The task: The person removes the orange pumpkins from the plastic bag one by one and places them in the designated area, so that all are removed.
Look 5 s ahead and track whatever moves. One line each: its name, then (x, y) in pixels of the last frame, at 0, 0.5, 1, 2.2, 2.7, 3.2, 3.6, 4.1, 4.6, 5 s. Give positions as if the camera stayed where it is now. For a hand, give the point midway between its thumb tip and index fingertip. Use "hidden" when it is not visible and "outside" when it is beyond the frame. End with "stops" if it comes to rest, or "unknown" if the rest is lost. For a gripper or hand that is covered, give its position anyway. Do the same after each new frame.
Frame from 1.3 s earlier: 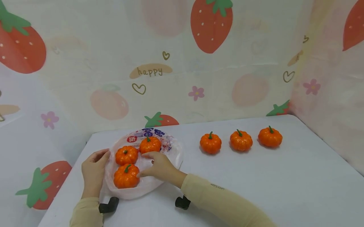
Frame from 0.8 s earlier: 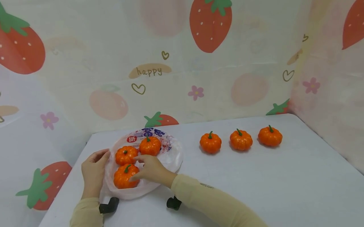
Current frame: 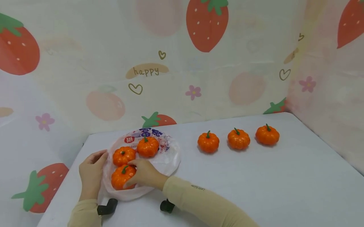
small orange pumpkin: (123, 178) (126, 175) (142, 165) (192, 164) (208, 167) (215, 169) (217, 170) stops
right hand: (127, 169) (130, 167) (145, 159) (193, 157) (207, 161) (213, 162) (214, 163) (216, 165) (217, 161) (201, 148)

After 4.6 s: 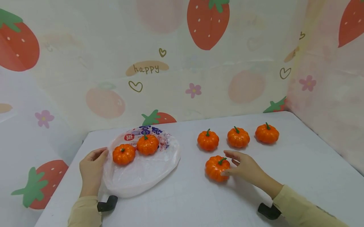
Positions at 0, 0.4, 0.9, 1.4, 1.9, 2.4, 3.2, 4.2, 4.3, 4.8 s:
small orange pumpkin: (148, 145) (148, 145) (148, 145) (147, 145) (147, 145) (147, 145) (147, 146) (151, 145) (153, 144) (165, 145)
right hand: (217, 159) (201, 146) (162, 145) (149, 139) (147, 138) (148, 139) (148, 140) (154, 140) (156, 140) (168, 141)

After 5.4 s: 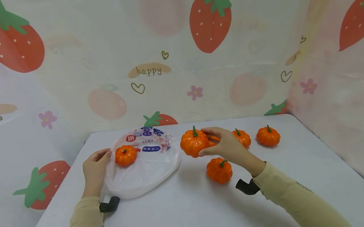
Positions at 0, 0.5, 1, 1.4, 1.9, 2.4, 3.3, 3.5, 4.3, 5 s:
small orange pumpkin: (195, 143) (216, 139) (236, 143) (250, 149) (253, 160) (251, 164) stops
right hand: (196, 139) (216, 136) (234, 140) (247, 146) (249, 156) (249, 160) (245, 151) (227, 149) (153, 154) (132, 147)

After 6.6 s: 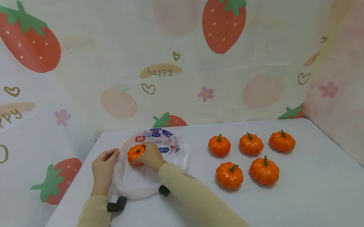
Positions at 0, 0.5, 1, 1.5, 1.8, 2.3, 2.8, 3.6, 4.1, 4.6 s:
small orange pumpkin: (137, 154) (146, 155) (157, 151) (175, 143) (190, 141) (214, 139) (243, 138) (285, 147) (302, 159) (306, 163)
right hand: (139, 149) (147, 150) (158, 146) (174, 139) (188, 137) (212, 135) (238, 134) (277, 143) (294, 153) (299, 156)

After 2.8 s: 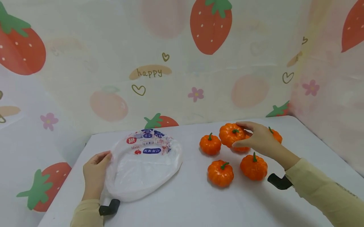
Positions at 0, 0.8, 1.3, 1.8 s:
small orange pumpkin: (233, 136) (272, 144) (288, 154) (292, 158)
right hand: (228, 132) (264, 140) (281, 149) (285, 152)

